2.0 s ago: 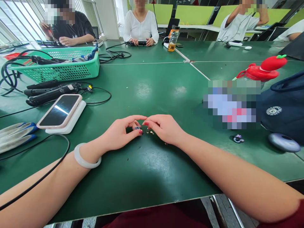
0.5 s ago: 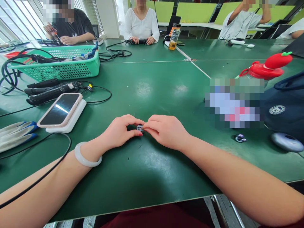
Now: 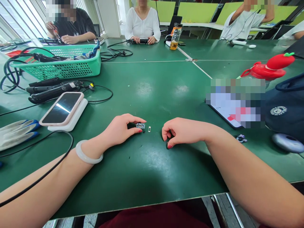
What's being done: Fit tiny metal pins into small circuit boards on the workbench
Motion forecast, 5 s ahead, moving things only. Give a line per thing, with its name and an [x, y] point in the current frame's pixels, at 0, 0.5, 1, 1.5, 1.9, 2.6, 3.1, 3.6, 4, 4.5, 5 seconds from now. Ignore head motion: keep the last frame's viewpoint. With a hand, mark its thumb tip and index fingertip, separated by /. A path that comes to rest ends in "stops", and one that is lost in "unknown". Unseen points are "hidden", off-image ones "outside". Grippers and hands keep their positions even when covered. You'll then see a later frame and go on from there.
left hand: [143, 129]/[144, 122] [144, 133]/[145, 125] [146, 136]/[144, 129] [146, 137]/[144, 130] [145, 136]/[145, 129] [142, 128]/[142, 121] [143, 129]/[144, 122] [143, 128]/[144, 121] [143, 127]/[144, 119] [142, 126]/[144, 120] [143, 128]/[145, 123]
right hand: [169, 146]/[168, 142] [150, 133]/[151, 134] [145, 129]/[143, 132] [145, 130]/[143, 132] [146, 129]/[145, 130] [146, 131]/[144, 130] [146, 125]/[144, 127] [146, 122]/[145, 124] [146, 124]/[143, 124] [148, 130]/[152, 127] [151, 127]/[153, 131]

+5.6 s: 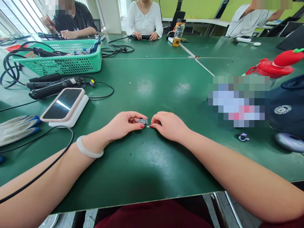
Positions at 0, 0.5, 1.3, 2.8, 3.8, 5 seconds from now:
left hand: [146, 126]/[147, 120] [146, 127]/[146, 122] [146, 122]/[148, 115] [109, 108]/[107, 107] [144, 117]/[145, 113] [141, 121]/[145, 113]
right hand: [153, 124]/[154, 127] [148, 121]/[148, 124] [146, 123]/[148, 120] [152, 119]/[161, 122] [149, 125]/[151, 119] [154, 120]/[151, 117]

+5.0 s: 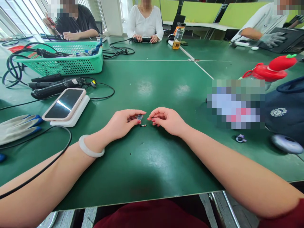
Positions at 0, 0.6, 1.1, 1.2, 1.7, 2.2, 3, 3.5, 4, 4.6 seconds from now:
left hand: [140, 122]/[144, 114] [143, 123]/[147, 115] [145, 126]/[148, 114] [145, 126]/[148, 113] [144, 127]/[148, 111] [137, 120]/[143, 111] [143, 123]/[142, 119] [144, 128]/[143, 122] [141, 122]/[138, 118] [144, 127]/[141, 120]
right hand: [153, 121]/[150, 118] [148, 122]/[149, 122] [146, 121]/[149, 119] [146, 121]/[149, 120] [145, 123]/[145, 119] [146, 124]/[144, 123] [148, 120]/[147, 123] [147, 122]/[145, 123] [144, 124]/[146, 125] [145, 120]/[145, 122]

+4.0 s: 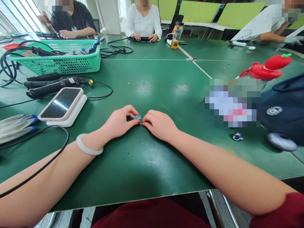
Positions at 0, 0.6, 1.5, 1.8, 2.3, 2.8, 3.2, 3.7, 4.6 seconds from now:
right hand: [143, 123]/[145, 124] [143, 119]/[143, 121] [141, 127]/[138, 124] [143, 123]/[142, 125] [145, 117]/[143, 118] [148, 116]/[144, 115] [153, 119]/[156, 121] [152, 121]/[150, 124] [149, 120]/[145, 118]

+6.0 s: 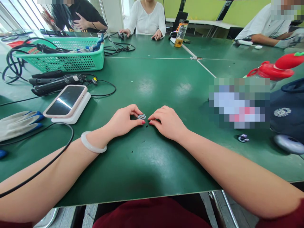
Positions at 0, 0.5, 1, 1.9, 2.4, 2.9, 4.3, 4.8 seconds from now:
right hand: [150, 122]/[149, 122] [148, 121]/[147, 124] [149, 117]/[148, 119] [154, 121]/[153, 121] [151, 118]/[149, 121] [150, 119]/[146, 121] [154, 114]/[159, 121] [156, 112]/[160, 120]

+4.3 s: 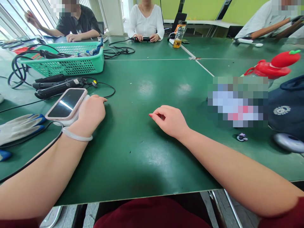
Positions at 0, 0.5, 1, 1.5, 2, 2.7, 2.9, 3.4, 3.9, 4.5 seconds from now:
right hand: [151, 114]/[156, 121] [153, 113]/[158, 120] [152, 113]/[158, 121] [146, 117]/[151, 122] [149, 110]/[151, 119] [149, 112]/[151, 119] [148, 113]/[150, 120] [149, 111]/[150, 116] [150, 110]/[151, 116] [151, 108]/[151, 115]

